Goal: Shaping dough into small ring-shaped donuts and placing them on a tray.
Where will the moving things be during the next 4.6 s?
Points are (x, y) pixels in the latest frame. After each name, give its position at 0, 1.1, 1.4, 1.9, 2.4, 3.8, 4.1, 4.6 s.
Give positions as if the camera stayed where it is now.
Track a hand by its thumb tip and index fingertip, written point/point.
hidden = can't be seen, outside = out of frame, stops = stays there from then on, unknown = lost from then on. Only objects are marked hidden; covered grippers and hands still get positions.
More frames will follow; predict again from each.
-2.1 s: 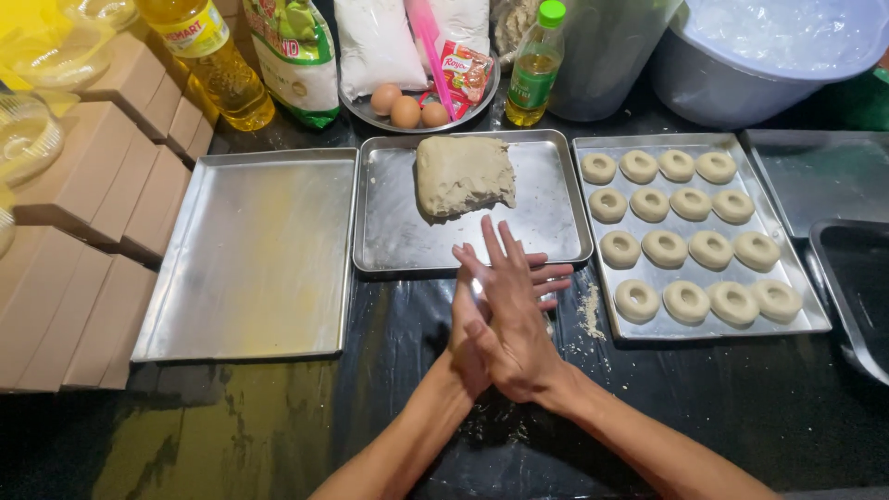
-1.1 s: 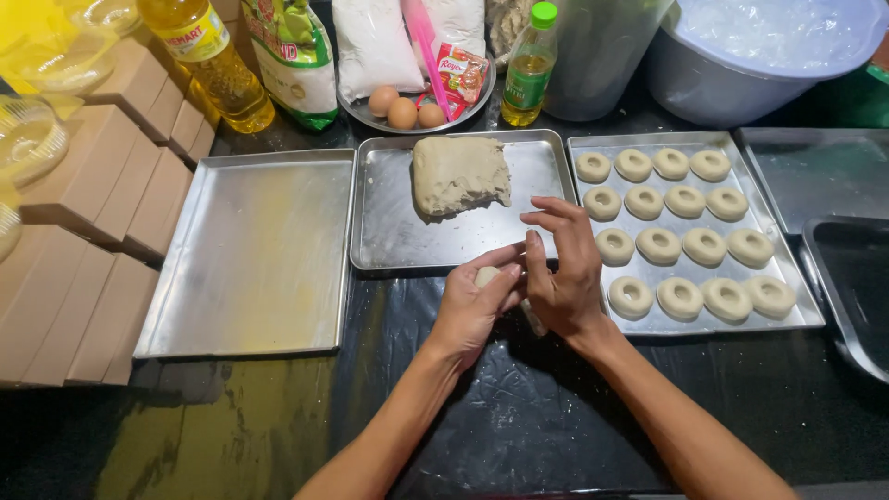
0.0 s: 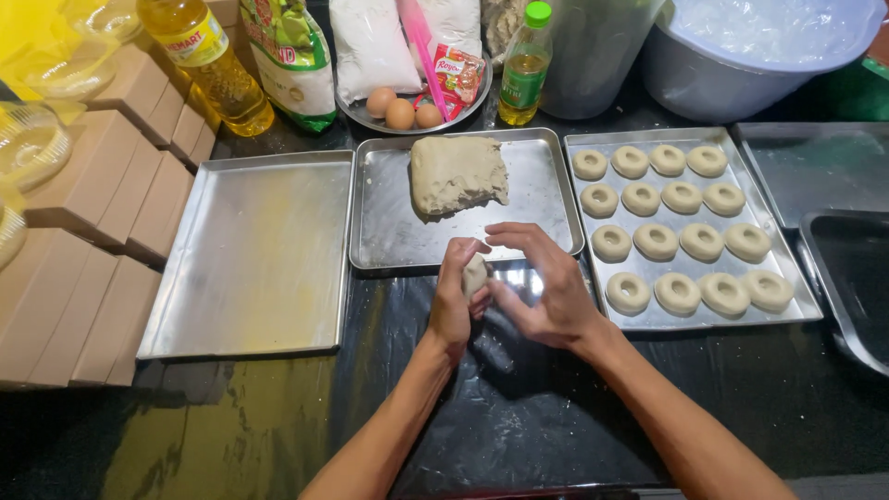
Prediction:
small dough ball: (474, 276) (523, 251) (527, 256) (526, 254) (518, 258) hidden hidden hidden
left hand: (464, 245)/(485, 254) (453, 231)/(480, 237) (453, 231)/(478, 237) (451, 229)/(480, 236) (446, 229)/(476, 235) (419, 230)/(494, 228) (457, 234)/(551, 242) (506, 264)/(536, 263)
right hand: (492, 282)/(491, 242) (512, 247)/(489, 232) (540, 220)/(498, 238) (514, 241)/(492, 231) (505, 251)/(487, 262) (446, 315)/(429, 283) (442, 323)/(440, 258) (507, 258)/(505, 213)

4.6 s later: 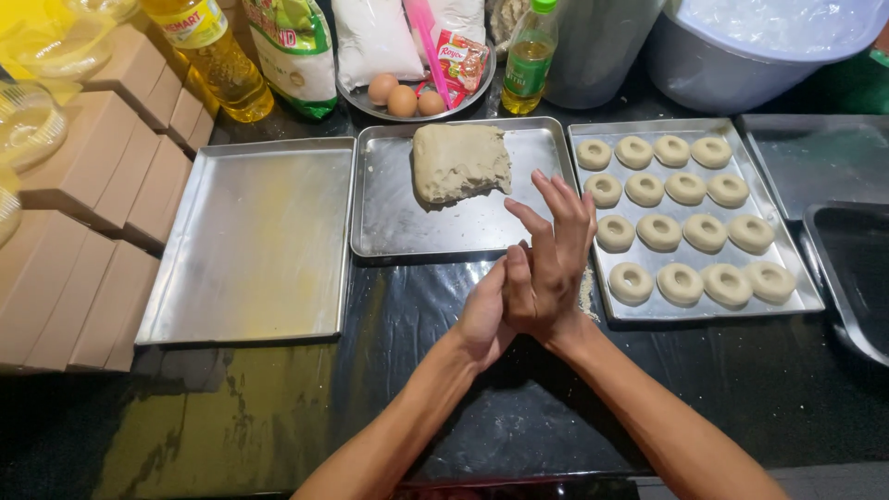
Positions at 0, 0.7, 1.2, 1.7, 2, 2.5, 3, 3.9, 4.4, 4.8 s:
small dough ball: hidden hidden (478, 263) (503, 240) (510, 248) (513, 256) (535, 248) (537, 244) (540, 263) (534, 257)
left hand: (510, 254)/(541, 254) (488, 222)/(505, 235) (464, 224)/(482, 221) (489, 232)/(502, 214) (506, 237)/(516, 221) (506, 239)/(503, 210) (466, 218)/(494, 232) (465, 219)/(496, 239) stops
right hand: (513, 247)/(512, 201) (525, 239)/(520, 212) (490, 292)/(483, 242) (511, 255)/(502, 219) (513, 254)/(504, 213) (493, 293)/(493, 228) (516, 241)/(510, 235) (513, 237)/(502, 247) (547, 219)/(530, 274) (522, 233)/(499, 242)

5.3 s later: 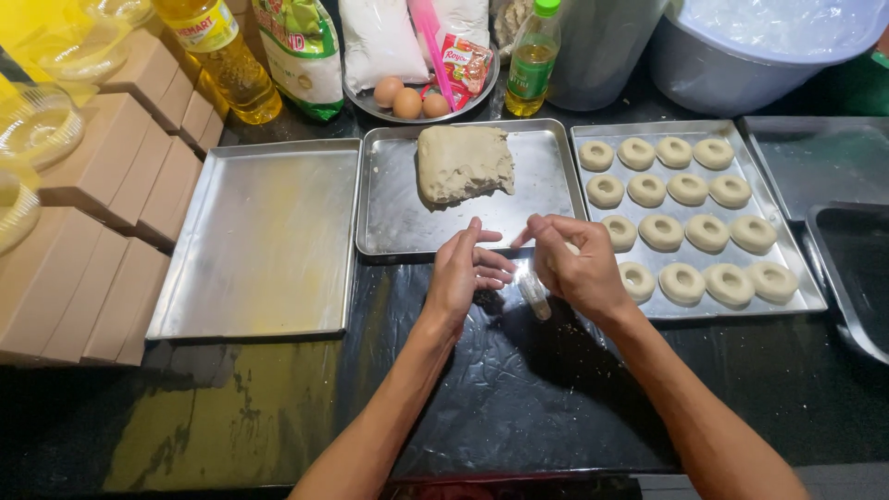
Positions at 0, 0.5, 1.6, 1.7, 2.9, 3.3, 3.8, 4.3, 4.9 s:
small dough ball: (567, 253) (538, 259) (504, 283) (500, 286) (494, 281) (484, 277) (493, 271) (489, 268) (503, 262)
left hand: (472, 220)/(500, 237) (471, 219)/(507, 237) (486, 235)/(542, 246) (494, 240)/(539, 240) (488, 227)/(525, 241) (470, 224)/(507, 261) (491, 251)/(506, 237) (460, 219)/(493, 222) (491, 234)/(499, 222)
right hand: (536, 223)/(520, 250) (543, 228)/(521, 246) (487, 246)/(500, 185) (500, 237)/(510, 183) (526, 232)/(514, 224) (528, 232)/(517, 226) (520, 239)/(510, 226) (483, 297)/(475, 242) (497, 269)/(493, 251)

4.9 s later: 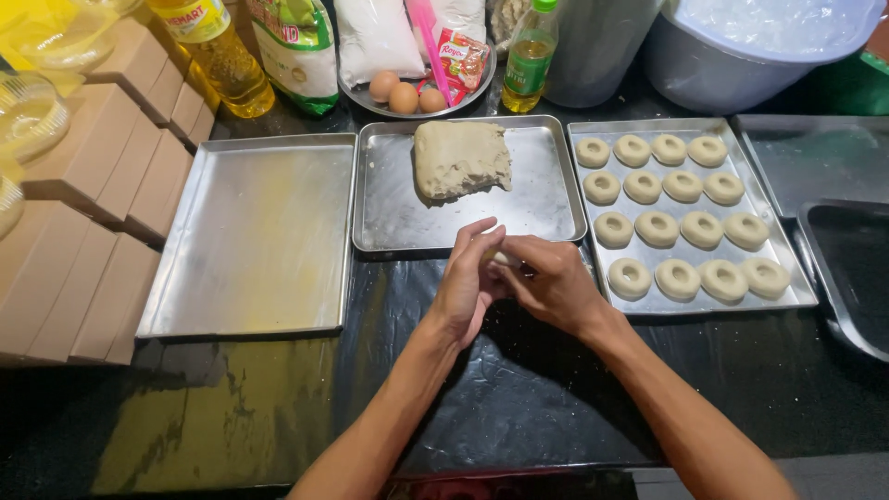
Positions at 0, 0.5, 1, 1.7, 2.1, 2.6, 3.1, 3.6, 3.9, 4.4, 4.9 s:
small dough ball: (504, 260) (500, 257) (506, 253) (505, 256) (528, 246) (534, 259) hidden hidden hidden hidden hidden
left hand: (493, 232)/(499, 220) (491, 228)/(504, 221) (483, 217)/(506, 226) (493, 228)/(495, 204) (470, 212)/(488, 215) (458, 216)/(494, 221) (462, 227)/(541, 226) (419, 213)/(492, 194) (453, 232)/(519, 209) (461, 230)/(540, 212) (475, 234)/(533, 214)
right hand: (498, 267)/(494, 249) (488, 281)/(485, 231) (507, 269)/(493, 243) (493, 279)/(488, 233) (511, 250)/(511, 224) (507, 240)/(502, 227) (457, 289)/(461, 214) (448, 311)/(442, 226) (426, 348)/(435, 239) (477, 273)/(472, 200) (444, 336)/(444, 240)

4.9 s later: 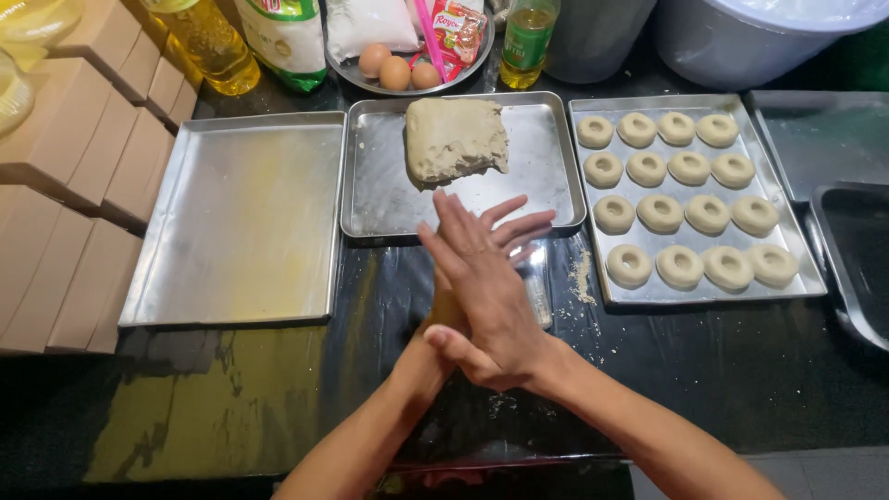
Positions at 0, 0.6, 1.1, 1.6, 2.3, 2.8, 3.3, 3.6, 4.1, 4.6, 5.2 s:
left hand: (461, 218)/(524, 196) (415, 212)/(497, 180) (446, 207)/(538, 208) (384, 192)/(472, 167) (423, 205)/(504, 185) (478, 222)/(545, 220) (508, 234)/(498, 184) (514, 238)/(499, 194) (518, 244)/(497, 189) (502, 224)/(494, 191) (521, 251)/(498, 189)
right hand: (428, 329)/(427, 226) (462, 275)/(455, 189) (432, 298)/(433, 211) (438, 295)/(436, 208) (470, 267)/(478, 182) (507, 238)/(516, 151) (529, 246)/(516, 203) (500, 258)/(499, 209) (503, 264)/(492, 209) (496, 266)/(490, 215) (499, 261)/(499, 215)

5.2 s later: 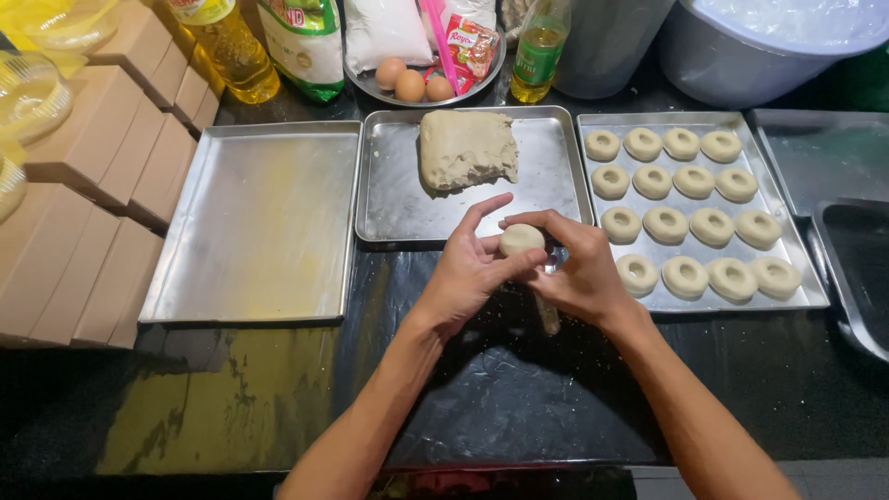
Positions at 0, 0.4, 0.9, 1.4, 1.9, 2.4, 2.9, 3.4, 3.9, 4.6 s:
small dough ball: (521, 243) (522, 246) (523, 247) (518, 255) (523, 258) (528, 264) (531, 254) (529, 255) (523, 249) (520, 252)
left hand: (533, 257)/(511, 197) (526, 240)/(512, 197) (485, 206)/(515, 201) (510, 225)/(516, 203) (539, 262)/(515, 204) (544, 275)/(523, 202) (539, 262)/(516, 204) (538, 256)/(514, 202) (532, 251)/(512, 206) (533, 248)/(522, 211)
right hand: (511, 266)/(512, 222) (510, 267)/(504, 220) (502, 267)/(509, 219) (499, 282)/(501, 230) (511, 282)/(499, 228) (515, 283)/(499, 246) (516, 270)/(510, 235) (508, 272)/(507, 241) (511, 271)/(508, 230) (508, 278)/(500, 230)

